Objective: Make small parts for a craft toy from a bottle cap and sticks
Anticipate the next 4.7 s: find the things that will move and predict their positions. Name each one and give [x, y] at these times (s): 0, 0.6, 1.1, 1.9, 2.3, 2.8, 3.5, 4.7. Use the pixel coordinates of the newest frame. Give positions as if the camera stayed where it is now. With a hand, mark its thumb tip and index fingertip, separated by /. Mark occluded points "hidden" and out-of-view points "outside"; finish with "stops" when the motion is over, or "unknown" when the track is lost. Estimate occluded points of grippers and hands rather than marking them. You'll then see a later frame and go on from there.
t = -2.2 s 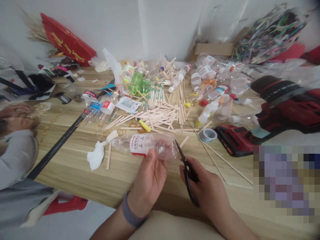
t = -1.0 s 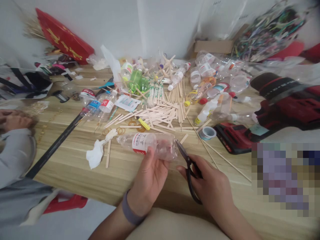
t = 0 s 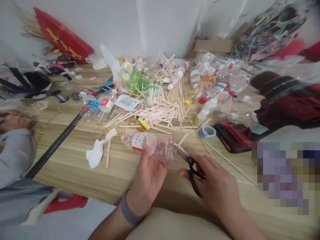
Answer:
clear plastic bottle with red and white label: [147, 145] [147, 144] [147, 145] [148, 145] [146, 145] [135, 144] hidden [138, 128]
black scissors: [191, 167] [191, 168] [192, 170] [193, 170] [193, 170] [209, 167] [198, 159] [194, 157]
white bottle cap: hidden hidden hidden hidden hidden hidden [158, 147] [181, 161]
left hand: [148, 143]/[156, 139] [151, 142]/[157, 139] [154, 144]/[158, 140] [151, 143]/[158, 140] [153, 143]/[158, 141] [147, 147]/[148, 142] unknown
right hand: [183, 166]/[188, 159] [184, 166]/[188, 160] [180, 171]/[187, 166] [182, 168]/[188, 163] [180, 175]/[189, 165] [192, 160]/[192, 161] [199, 160]/[198, 153] [182, 158]/[186, 151]

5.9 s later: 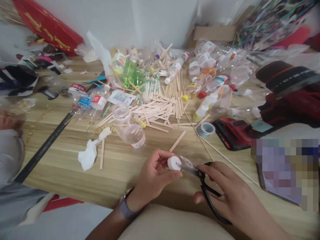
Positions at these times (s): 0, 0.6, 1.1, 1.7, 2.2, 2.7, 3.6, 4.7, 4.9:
left hand: [184, 173]/[173, 159] [183, 175]/[173, 159] [186, 176]/[174, 160] [174, 160]/[179, 159] [176, 164]/[176, 159] [176, 162]/[178, 162] [171, 156]/[175, 159] [172, 154]/[179, 162] [171, 154]/[178, 162]
right hand: [193, 187]/[194, 167] [200, 191]/[198, 175] [203, 187]/[200, 176] [199, 186]/[199, 172] [194, 188]/[197, 176] [198, 185]/[199, 176] [192, 189]/[197, 177] [195, 184]/[199, 179] [192, 188]/[198, 177]

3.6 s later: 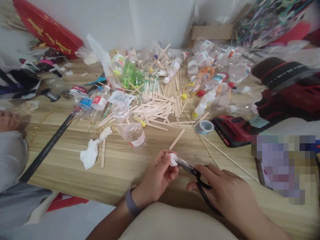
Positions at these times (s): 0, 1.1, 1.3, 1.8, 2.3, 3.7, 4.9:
black scissors: [200, 179] [199, 179] [199, 179] [197, 181] [197, 180] [195, 184] [203, 186]
white bottle cap: [173, 159] [174, 160] [173, 159] [171, 160] [173, 162] [169, 165] [171, 170]
left hand: [170, 152]/[174, 156] [170, 151]/[179, 159] [170, 151]/[177, 159] [165, 150]/[174, 162] [169, 151]/[175, 163] [165, 150]/[170, 166] [167, 156]/[170, 170]
right hand: [191, 185]/[197, 173] [194, 180]/[198, 175] [191, 184]/[197, 173] [187, 184]/[196, 178] [190, 180]/[196, 175] [186, 189]/[195, 180] [194, 193]/[201, 180]

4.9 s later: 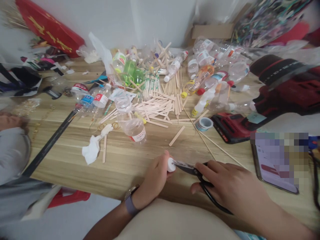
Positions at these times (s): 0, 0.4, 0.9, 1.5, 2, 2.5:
black scissors: [202, 179] [203, 178] [197, 178] [206, 173] [203, 179] [201, 178]
right hand: [193, 184]/[200, 173] [194, 181]/[202, 173] [190, 176]/[200, 173] [197, 178]/[200, 162] [195, 182]/[200, 171] [193, 178]/[197, 171]

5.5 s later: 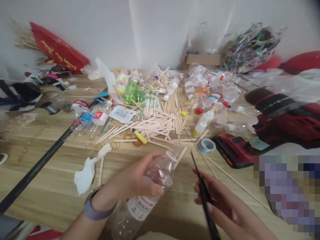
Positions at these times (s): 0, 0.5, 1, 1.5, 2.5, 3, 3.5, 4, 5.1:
clear plastic bottle with red and white label: [143, 198] [138, 202] [140, 205] [143, 216] [142, 223] [143, 230] [143, 234] [144, 237] [141, 224]
black scissors: [204, 192] [217, 204] [205, 211] [200, 218] [229, 228] [230, 189] [227, 188] [220, 185] [230, 233]
left hand: [163, 193]/[163, 158] [157, 171]/[163, 175] [166, 175]/[168, 170] [174, 186]/[173, 175] [173, 199]/[173, 178] [176, 206]/[174, 179] [178, 211]/[175, 183] [180, 216]/[178, 186] [172, 200]/[171, 172]
right hand: [205, 198]/[194, 175] [201, 192]/[193, 183] [189, 187]/[180, 171] [190, 192]/[179, 177] [197, 202]/[181, 187] [195, 190]/[213, 208] [197, 192]/[211, 198] [196, 195]/[212, 200] [202, 200]/[191, 195]

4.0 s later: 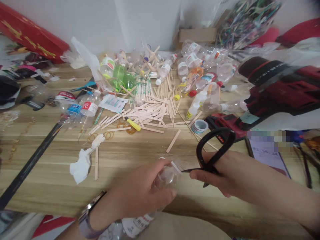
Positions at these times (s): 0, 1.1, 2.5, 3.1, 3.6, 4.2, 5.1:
clear plastic bottle with red and white label: [141, 211] [138, 201] [141, 211] [142, 214] [141, 213] [136, 212] [131, 217]
black scissors: [210, 159] [218, 198] [206, 203] [200, 206] [185, 198] [184, 206] [187, 209]
left hand: [173, 190]/[171, 165] [165, 177]/[165, 153] [171, 183]/[168, 174] [173, 186]/[171, 168] [176, 179]/[166, 156] [174, 167]/[166, 172] [175, 169]/[166, 173]
right hand: [188, 170]/[203, 173] [194, 174]/[184, 171] [192, 182]/[180, 176] [191, 184]/[178, 177] [192, 187]/[175, 162] [187, 179]/[178, 153] [183, 177]/[178, 155]

